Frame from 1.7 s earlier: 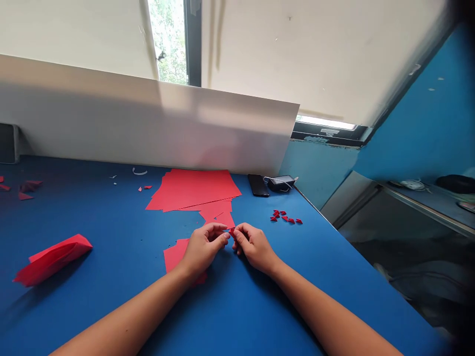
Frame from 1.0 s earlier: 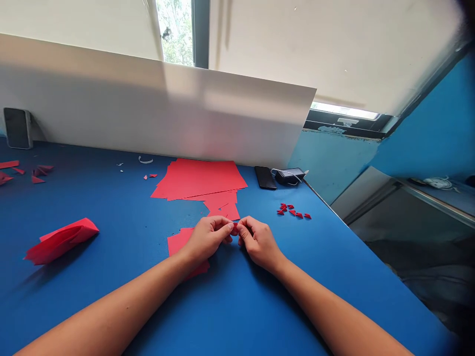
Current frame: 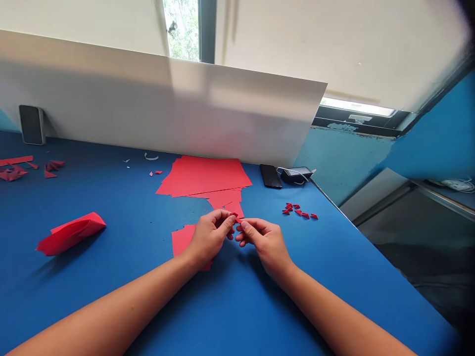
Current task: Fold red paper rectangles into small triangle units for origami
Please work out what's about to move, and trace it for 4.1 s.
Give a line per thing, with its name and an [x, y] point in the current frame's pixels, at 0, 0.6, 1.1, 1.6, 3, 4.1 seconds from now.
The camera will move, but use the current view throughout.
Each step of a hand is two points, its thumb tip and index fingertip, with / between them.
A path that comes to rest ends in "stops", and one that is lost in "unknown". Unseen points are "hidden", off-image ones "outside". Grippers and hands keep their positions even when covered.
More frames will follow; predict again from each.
small folded red paper piece: [237, 222] [239, 225] [238, 235] [242, 228] [241, 229] [239, 231]
left hand: [237, 217]/[236, 223] [242, 230]/[237, 237] [240, 239]/[233, 243] [245, 228]/[243, 230] [240, 231]/[239, 236] [236, 231]/[235, 238]
right hand: [242, 223]/[237, 224] [243, 223]/[239, 224] [240, 232]/[238, 237] [244, 223]/[242, 226] [241, 231]/[240, 229] [240, 232]/[239, 234]

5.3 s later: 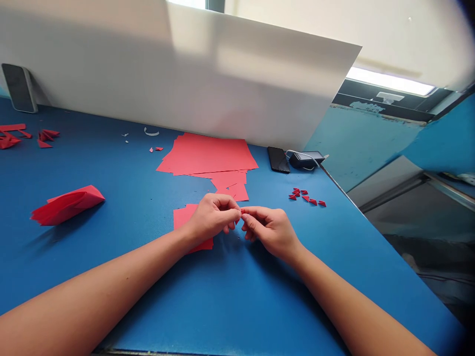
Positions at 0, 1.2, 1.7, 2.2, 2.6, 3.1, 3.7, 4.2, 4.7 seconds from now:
small folded red paper piece: [241, 213] [246, 209] [247, 210] [245, 210] [247, 216] [247, 214] [247, 213] [247, 215] [246, 221]
left hand: [238, 215]/[240, 219] [247, 210]/[246, 217] [247, 211]/[246, 218] [247, 211]/[246, 219] [247, 212]/[247, 220] [246, 212]/[245, 220] [248, 211]/[248, 219] [246, 213]/[248, 220] [242, 216]/[246, 225]
right hand: [245, 217]/[236, 215] [251, 211]/[246, 213] [251, 212]/[246, 215] [247, 209]/[243, 212] [247, 207]/[248, 215] [250, 207]/[247, 214] [246, 209]/[247, 216] [249, 216]/[248, 220] [251, 218]/[248, 223]

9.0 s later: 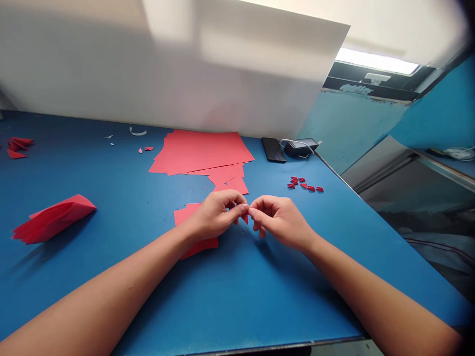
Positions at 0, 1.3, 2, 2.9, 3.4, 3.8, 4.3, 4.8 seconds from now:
small folded red paper piece: [246, 216] [251, 203] [252, 201] [253, 202] [253, 202] [252, 196] stops
left hand: [250, 207]/[248, 215] [251, 207]/[248, 214] [249, 205]/[242, 214] [250, 202]/[252, 206] [247, 203]/[252, 205] [244, 200]/[255, 200] [249, 199]/[248, 194] [251, 199]/[248, 194]
right hand: [249, 211]/[251, 219] [253, 201]/[254, 205] [254, 200]/[251, 199] [257, 201]/[254, 201] [258, 201]/[256, 204] [255, 199]/[251, 203] stops

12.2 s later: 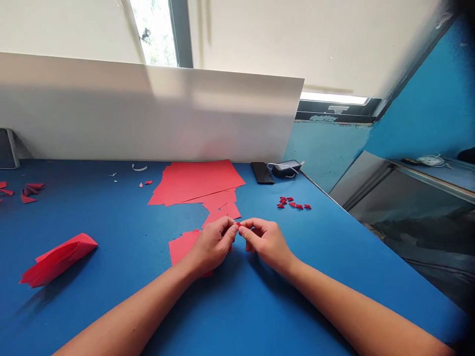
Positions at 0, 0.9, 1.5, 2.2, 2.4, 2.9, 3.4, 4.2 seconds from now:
left hand: [238, 227]/[238, 237] [237, 228]/[234, 238] [241, 227]/[242, 222] [240, 223]/[239, 235] [242, 227]/[240, 238] [236, 227]/[237, 231] [231, 226]/[235, 229] [240, 231]/[240, 232]
right hand: [239, 228]/[238, 232] [241, 228]/[235, 228] [244, 223]/[242, 221] [250, 220]/[248, 222] [241, 228]/[240, 230] [241, 229]/[239, 228] [242, 227]/[241, 227] [244, 224]/[244, 229]

